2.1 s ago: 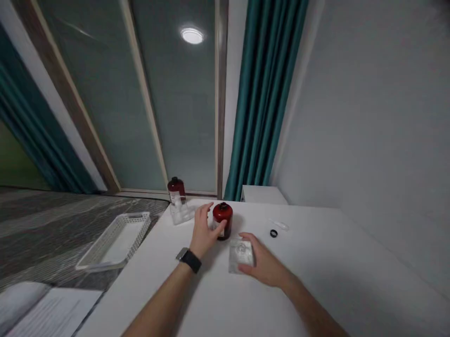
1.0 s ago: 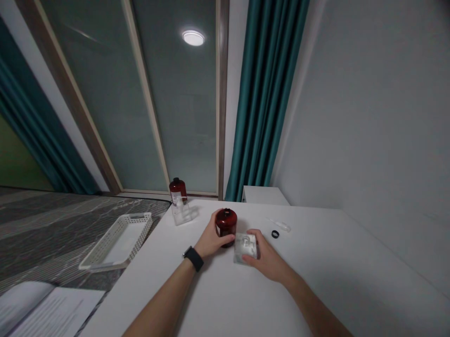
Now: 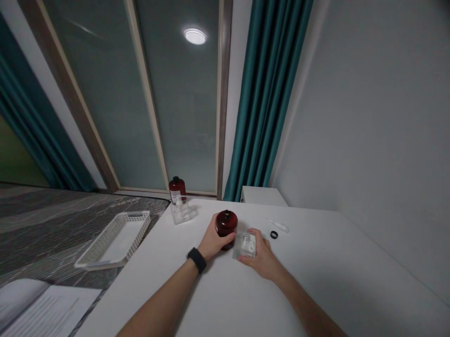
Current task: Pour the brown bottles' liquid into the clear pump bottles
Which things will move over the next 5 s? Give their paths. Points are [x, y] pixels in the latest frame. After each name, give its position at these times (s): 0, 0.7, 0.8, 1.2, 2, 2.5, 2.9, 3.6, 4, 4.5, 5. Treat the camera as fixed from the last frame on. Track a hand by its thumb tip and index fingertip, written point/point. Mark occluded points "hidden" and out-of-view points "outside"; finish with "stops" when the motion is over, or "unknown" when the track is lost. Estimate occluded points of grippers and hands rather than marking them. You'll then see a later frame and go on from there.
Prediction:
brown plastic bottle: [226, 229] [230, 237] [230, 237] [230, 237] [218, 235] [220, 241] stops
clear square bottle: [245, 246] [251, 243] [252, 242] [254, 240] [248, 243] [248, 245] [248, 244] [248, 245] [248, 244] [247, 243] [246, 239]
left hand: [235, 233]/[228, 215] [239, 244]/[233, 222] [239, 243]/[233, 222] [240, 243]/[235, 223] [220, 250]/[223, 225] [221, 258]/[222, 227] [225, 257]/[222, 228] [223, 255]/[222, 228] [226, 256]/[222, 228] [225, 252]/[221, 225] [226, 251]/[220, 224]
right hand: [240, 258]/[247, 233] [244, 256]/[252, 229] [244, 254]/[253, 227] [245, 251]/[254, 227] [241, 256]/[248, 231] [240, 257]/[248, 221] [241, 255]/[250, 219] [241, 257]/[248, 226] [242, 255]/[250, 228] [239, 253]/[245, 219] [239, 248]/[243, 215]

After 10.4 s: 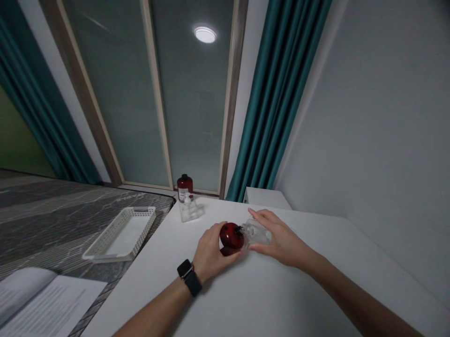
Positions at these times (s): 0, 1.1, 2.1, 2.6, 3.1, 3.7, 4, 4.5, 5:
left hand: [238, 250]/[230, 225] [239, 252]/[231, 225] [240, 254]/[232, 227] [240, 255]/[233, 227] [241, 255]/[233, 227] [242, 257]/[235, 229] stops

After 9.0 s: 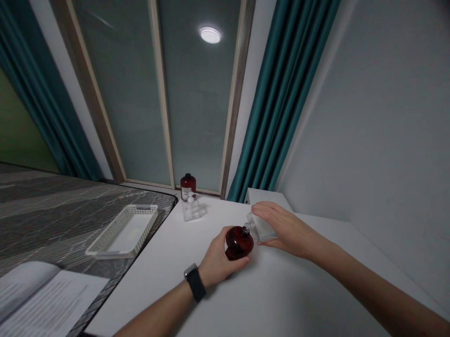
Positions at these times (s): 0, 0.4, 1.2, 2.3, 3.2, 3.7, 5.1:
right hand: [258, 242]/[247, 214] [259, 240]/[246, 214] [258, 240]/[246, 213] [260, 237]/[245, 214] stops

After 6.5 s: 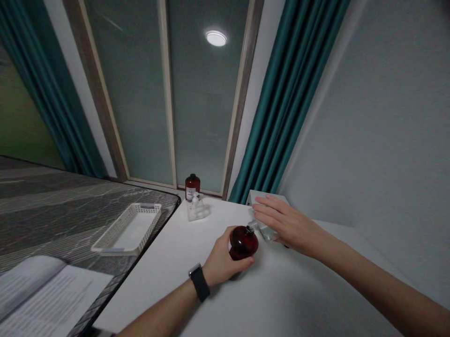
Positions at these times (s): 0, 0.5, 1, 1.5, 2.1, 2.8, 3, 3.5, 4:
brown plastic bottle: [243, 245] [243, 245] [243, 245] [243, 247] [241, 246] [245, 245] [249, 246] [251, 249] [251, 249]
clear square bottle: [266, 226] [265, 226] [268, 229] [269, 240] [268, 243] [268, 241] [271, 240] [274, 235] [265, 212]
left hand: [251, 260]/[245, 231] [253, 261]/[245, 231] [253, 262]/[245, 231] [252, 263]/[245, 233] [250, 258]/[242, 230] [254, 258]/[248, 229] [259, 259]/[253, 230] [252, 238]/[246, 220] [248, 206]/[250, 206]
right hand: [267, 232]/[251, 217] [266, 238]/[251, 216] [266, 240]/[259, 211] [263, 248]/[266, 228] [265, 242]/[272, 231] [266, 245]/[272, 231] [267, 245]/[274, 229] [271, 241]/[277, 225] [260, 219]/[267, 198]

